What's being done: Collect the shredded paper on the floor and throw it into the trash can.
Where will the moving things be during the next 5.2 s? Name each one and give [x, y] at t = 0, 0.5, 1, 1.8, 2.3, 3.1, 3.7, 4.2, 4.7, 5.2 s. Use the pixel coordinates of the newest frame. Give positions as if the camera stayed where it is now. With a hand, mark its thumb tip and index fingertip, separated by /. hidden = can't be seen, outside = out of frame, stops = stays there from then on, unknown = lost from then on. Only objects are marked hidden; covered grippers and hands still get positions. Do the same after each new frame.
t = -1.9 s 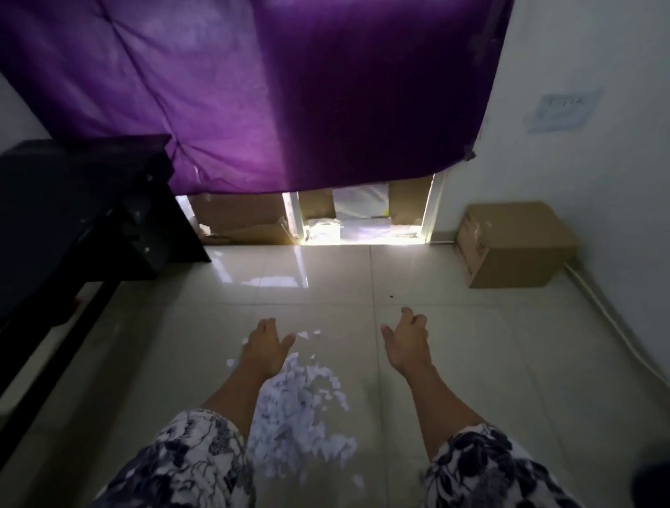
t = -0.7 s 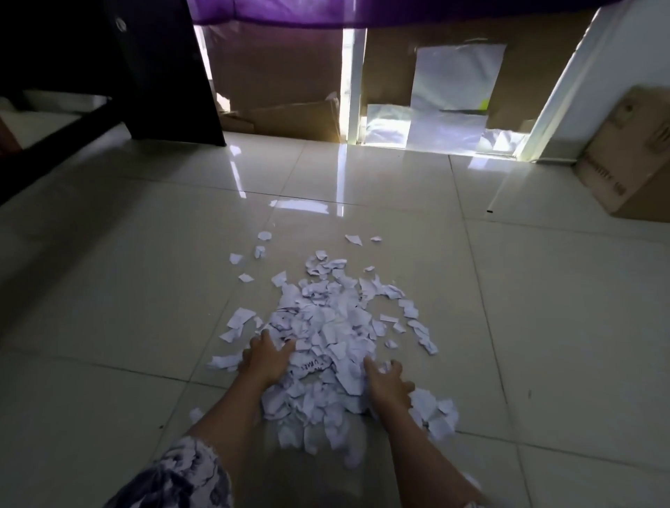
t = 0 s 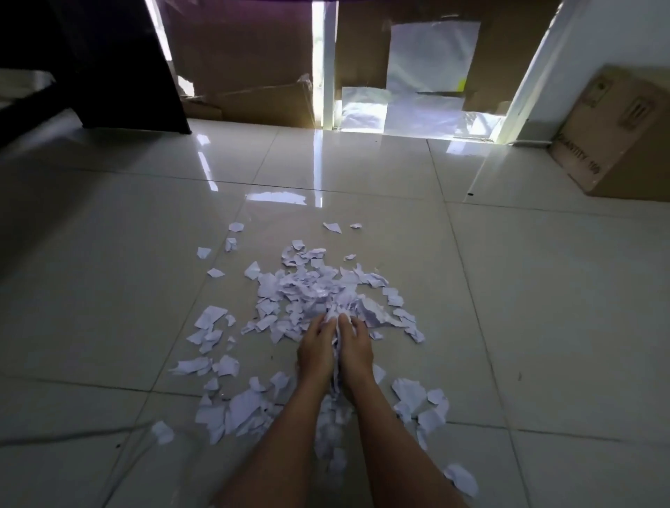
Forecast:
shredded white paper: [335, 325] [527, 232] outside outside [331, 301] [331, 301] [331, 301] [326, 330] [331, 316] [325, 303]
left hand: [329, 320]/[327, 312] [504, 243]/[497, 235] outside outside outside [652, 210]/[605, 207] [305, 353]/[260, 364] [267, 367]/[225, 389] [285, 309]/[264, 309] [305, 298]/[304, 295]
right hand: [340, 316]/[338, 318] [521, 240]/[506, 240] outside outside outside outside [404, 412]/[438, 432] [282, 426]/[335, 386] [333, 313]/[369, 300] [322, 300]/[336, 296]

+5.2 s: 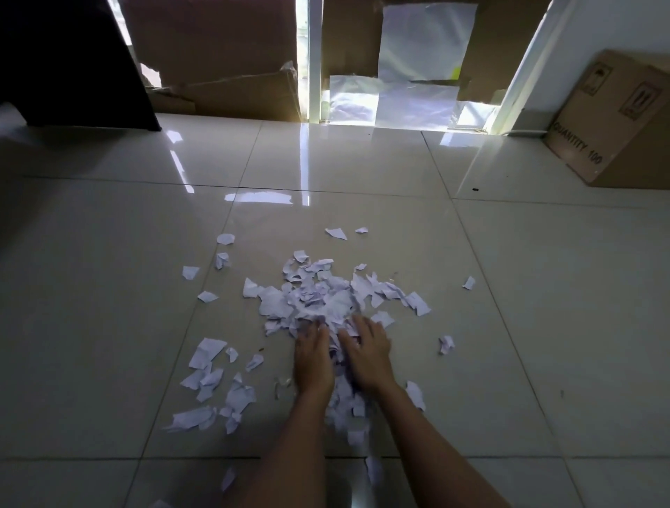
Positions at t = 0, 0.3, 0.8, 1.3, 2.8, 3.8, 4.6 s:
shredded white paper: [333, 319] [345, 319] [436, 287] outside outside outside [307, 346]
left hand: [320, 323]/[316, 317] [342, 313]/[351, 316] [450, 292]/[463, 298] outside outside [460, 336]/[424, 324] [218, 449]/[192, 441]
right hand: [340, 325]/[352, 315] [351, 322]/[356, 309] [457, 301]/[451, 290] outside outside [558, 375]/[549, 377] [275, 461]/[280, 443]

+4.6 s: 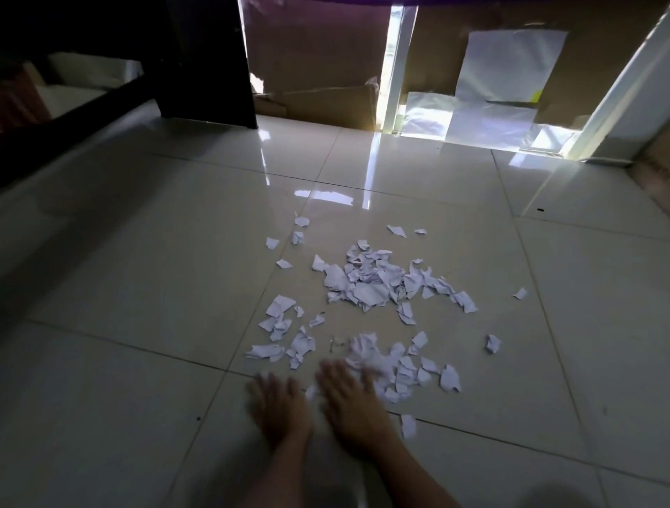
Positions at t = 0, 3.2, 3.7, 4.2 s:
shredded white paper: [361, 314] hidden hidden outside

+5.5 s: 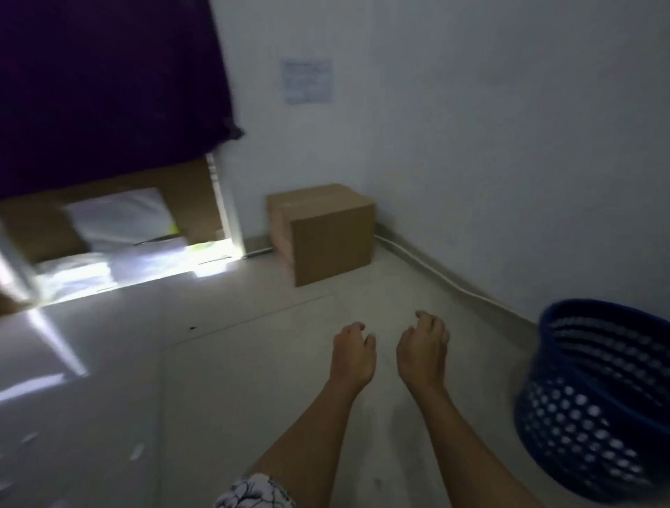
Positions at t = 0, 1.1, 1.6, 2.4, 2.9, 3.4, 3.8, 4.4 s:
left hand: [370, 331]/[361, 324] outside outside outside outside outside outside outside
right hand: [415, 329]/[420, 312] outside outside outside outside [93, 476]/[137, 450] outside outside

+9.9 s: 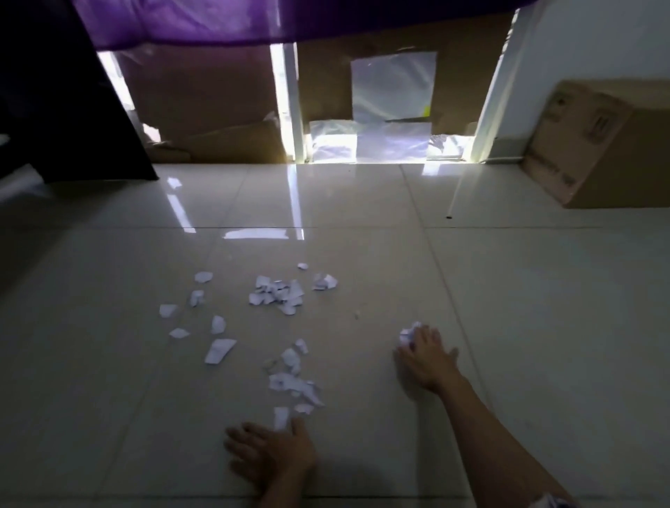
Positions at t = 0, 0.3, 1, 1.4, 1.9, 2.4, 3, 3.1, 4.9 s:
shredded white paper: [285, 340] [292, 346] [277, 312] [271, 317] [254, 334] [271, 339] [267, 336] [270, 333] [362, 251]
left hand: [295, 394]/[256, 425] [289, 404]/[273, 408] [241, 314]/[219, 296] [225, 306]/[217, 313] [209, 302]/[204, 292] [235, 286]/[227, 281] [248, 314]/[238, 307] [254, 314]/[250, 306] [350, 240]/[362, 242]
right hand: [396, 339]/[415, 328] [329, 362]/[352, 341] [302, 290]/[317, 276] [278, 274]/[293, 269] [254, 301]/[257, 290] [278, 324]/[302, 295] [285, 347]/[305, 319] [268, 333]/[287, 309] unknown

